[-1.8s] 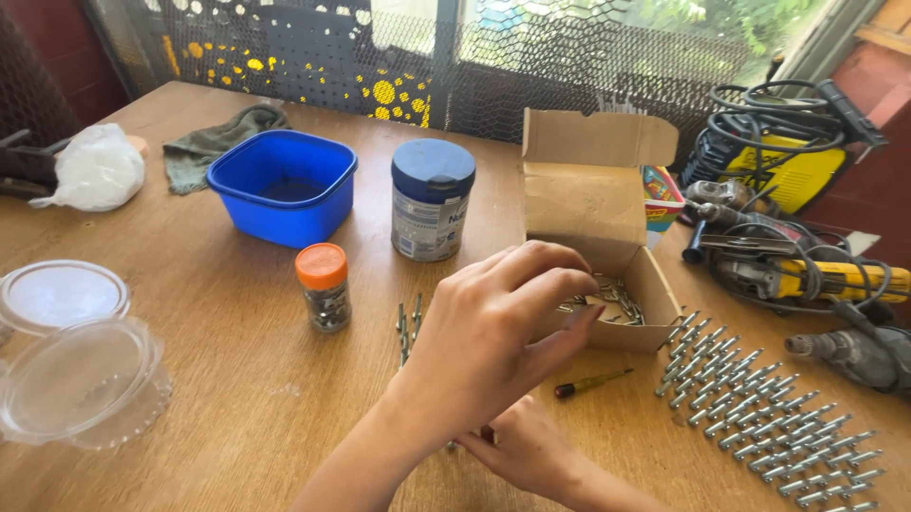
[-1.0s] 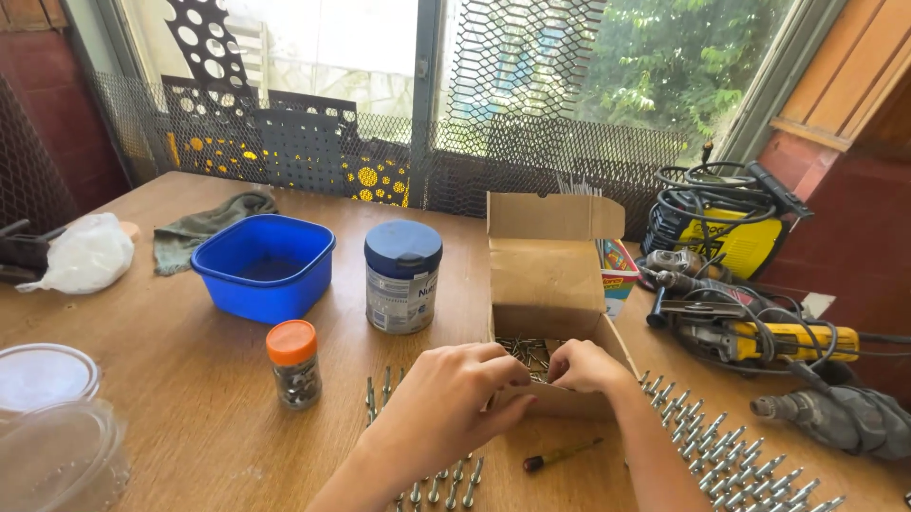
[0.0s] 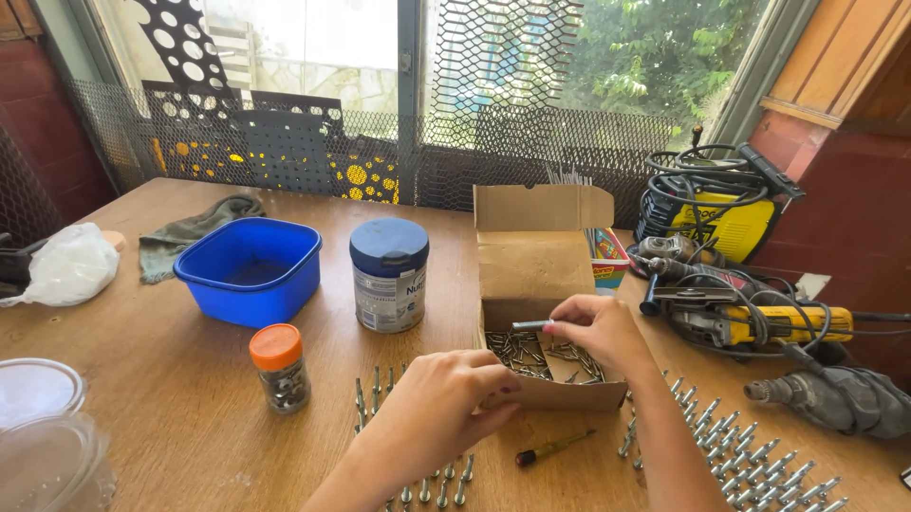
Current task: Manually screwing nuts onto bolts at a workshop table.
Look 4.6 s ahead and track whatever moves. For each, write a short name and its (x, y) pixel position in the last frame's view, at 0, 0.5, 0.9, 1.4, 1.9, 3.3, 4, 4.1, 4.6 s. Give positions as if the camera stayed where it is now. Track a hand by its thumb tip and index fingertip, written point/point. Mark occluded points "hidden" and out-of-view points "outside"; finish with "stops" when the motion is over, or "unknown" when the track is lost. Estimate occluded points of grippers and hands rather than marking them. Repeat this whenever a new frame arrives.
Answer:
silver bolt: (531, 326) (500, 343) (506, 354) (482, 414) outside outside stops
left hand: (515, 404)/(510, 400) (510, 345)/(510, 337) (513, 369)/(509, 362) (457, 382)/(454, 358) (462, 369)/(443, 339) (502, 397)/(481, 377) (505, 402)/(483, 388) stops
right hand: (543, 329)/(550, 326) (513, 356)/(499, 355) (519, 365)/(512, 353) (501, 408)/(500, 392) outside (550, 387)/(543, 385) (559, 386)/(545, 392) (558, 387)/(544, 394) (577, 377)/(555, 391)

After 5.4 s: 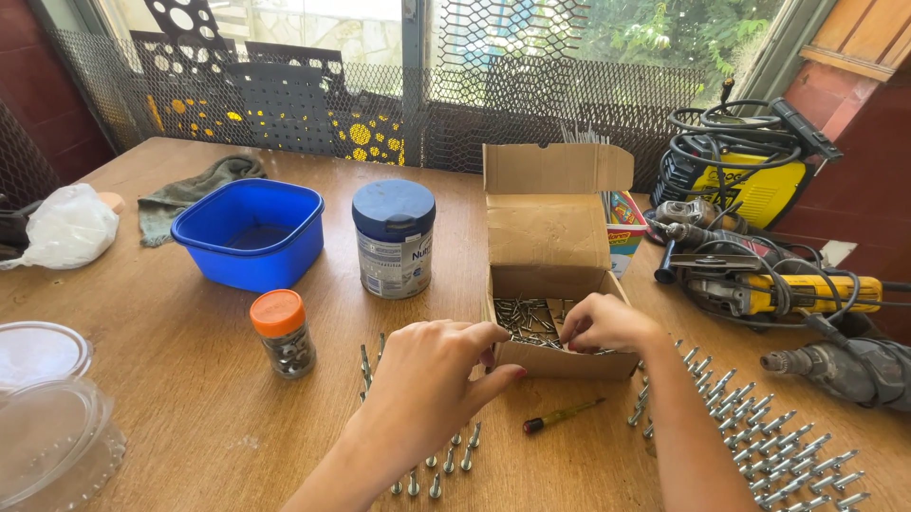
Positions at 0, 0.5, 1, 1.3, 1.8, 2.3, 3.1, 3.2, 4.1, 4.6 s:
silver bolt: (564, 343) (526, 303) (508, 315) (508, 316) (516, 362) (462, 483) (451, 489) stops
left hand: (519, 371)/(491, 361) (517, 328)/(520, 311) (513, 315)/(507, 283) (512, 318)/(496, 260) (513, 363)/(522, 287) (487, 346)/(486, 304) (490, 351)/(489, 308) (486, 350)/(487, 309) (506, 363)/(502, 328) (506, 368)/(505, 333)
right hand: (575, 347)/(565, 348) (557, 323)/(572, 318) (516, 350)/(546, 346) (529, 327)/(532, 319) (531, 350)/(527, 338) (476, 477)/(468, 484) (482, 437)/(476, 438) (503, 372)/(494, 371) (560, 352)/(547, 353) (557, 353)/(552, 349)

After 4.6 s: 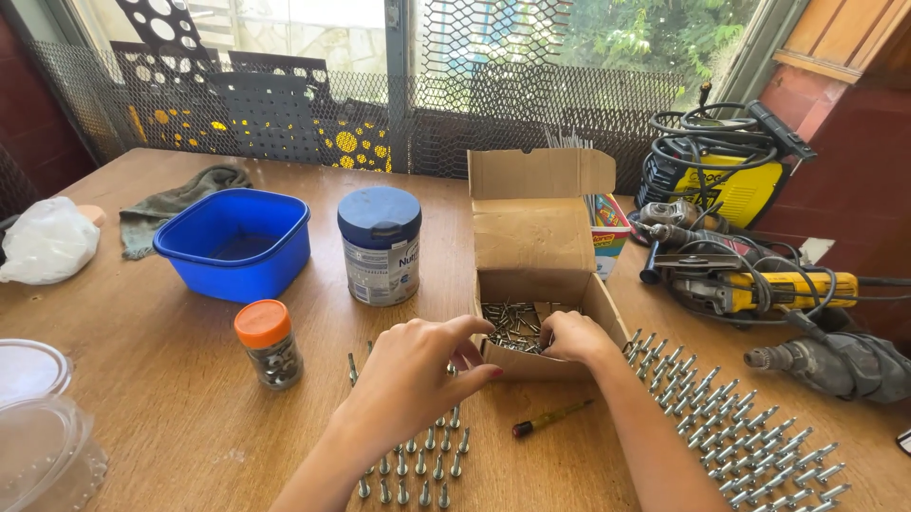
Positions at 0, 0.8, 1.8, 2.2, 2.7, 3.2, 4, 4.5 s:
left hand: (496, 372)/(494, 338) (497, 374)/(495, 339) (498, 378)/(498, 345) (499, 380)/(496, 350) (501, 381)/(498, 354) stops
right hand: (549, 356)/(543, 352) (556, 358)/(542, 359) (541, 362)/(525, 362) (535, 368)/(527, 363) (546, 358)/(532, 364) (550, 359)/(531, 365) (532, 371)/(537, 363) (534, 333)/(535, 329)

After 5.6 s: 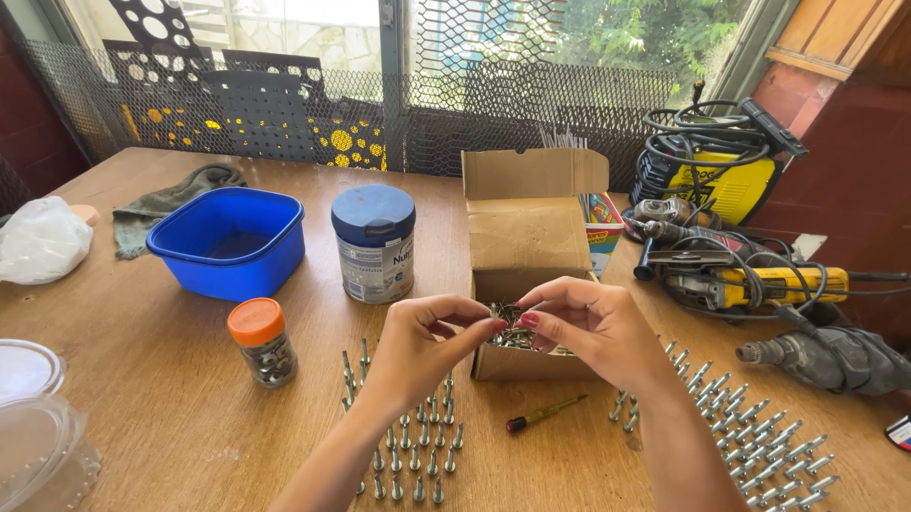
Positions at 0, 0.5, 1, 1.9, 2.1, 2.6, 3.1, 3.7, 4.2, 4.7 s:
silver bolt: (512, 323) (531, 375) (766, 391) (825, 451) stops
silver bolt: hidden hidden hidden hidden hidden hidden hidden hidden (547, 312) (572, 319)
left hand: (498, 328)/(497, 319) (539, 379)/(523, 380) (549, 400)/(537, 385) (511, 315)/(515, 306) (501, 314)/(503, 314) (493, 320)/(495, 321) (516, 347)/(507, 330) (519, 336)/(516, 331) (553, 311)/(546, 307) (550, 325)/(555, 319)
right hand: (531, 321)/(521, 305) (545, 381)/(542, 371) (786, 396)/(782, 390) (849, 444)/(847, 437) (852, 446)/(844, 442) (903, 431)/outside (853, 383)/(868, 363) (776, 293)/(797, 269) (768, 299)/(777, 278) (590, 330)/(585, 313)

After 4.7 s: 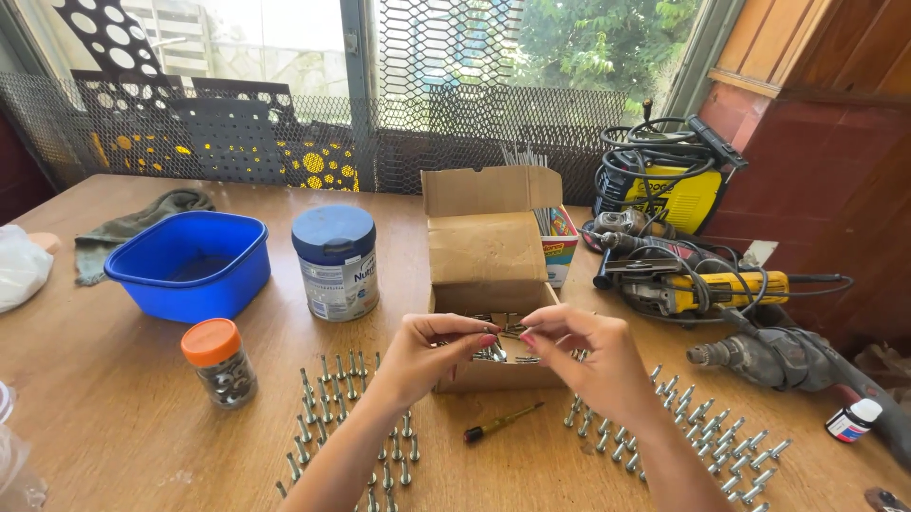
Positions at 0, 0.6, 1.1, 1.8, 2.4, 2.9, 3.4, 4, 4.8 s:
silver bolt: (510, 333) (495, 367) (575, 344) (810, 456) (769, 470) stops
left hand: (490, 340)/(496, 333) (499, 357)/(495, 352) (493, 368)/(489, 326) (490, 338)/(492, 336) (465, 357)/(478, 369) (464, 355)/(472, 372) (478, 363)/(490, 372) (527, 339)/(525, 334) (542, 351)/(534, 345)
right hand: (527, 343)/(521, 327) (495, 374)/(498, 357) (576, 356)/(574, 320) (808, 465)/(815, 452) (783, 469)/(784, 456) (810, 457)/(830, 442) (846, 448)/(862, 441) (629, 345)/(630, 326) (543, 344)/(539, 339)

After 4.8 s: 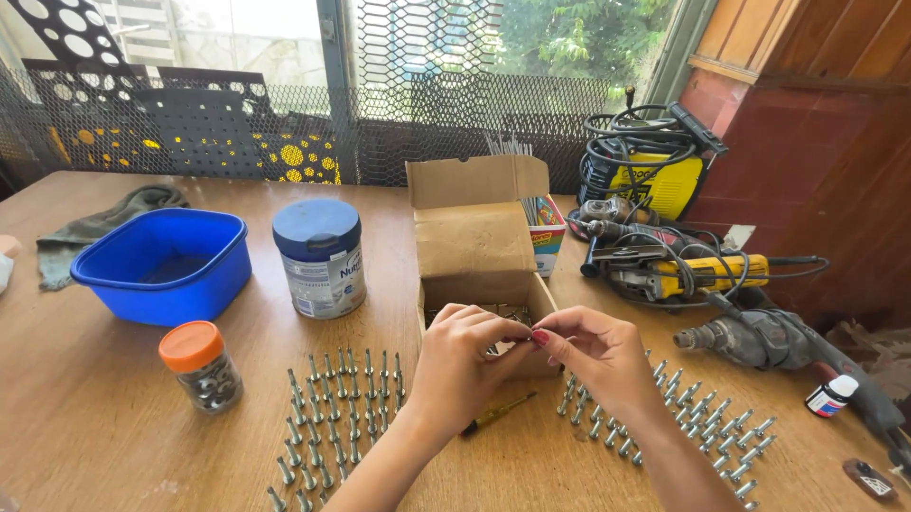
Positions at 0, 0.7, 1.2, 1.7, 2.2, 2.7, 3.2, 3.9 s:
silver bolt: (532, 336) (690, 374) (785, 458) (767, 469) stops
silver bolt: hidden hidden hidden hidden hidden (494, 330) (544, 347) (537, 355)
left hand: (537, 344)/(528, 339) (501, 327)/(490, 323) (482, 336)/(480, 339) (464, 356)/(476, 363) (466, 362)/(471, 366) (498, 331)/(494, 328) (538, 358)/(533, 312) (530, 363)/(508, 289)
right hand: (537, 338)/(533, 332) (720, 370)/(714, 359) (799, 458)/(794, 451) (780, 467)/(775, 458) (800, 466)/(807, 450) (847, 452)/(858, 442) (626, 368)/(619, 338) (547, 354)/(537, 343)

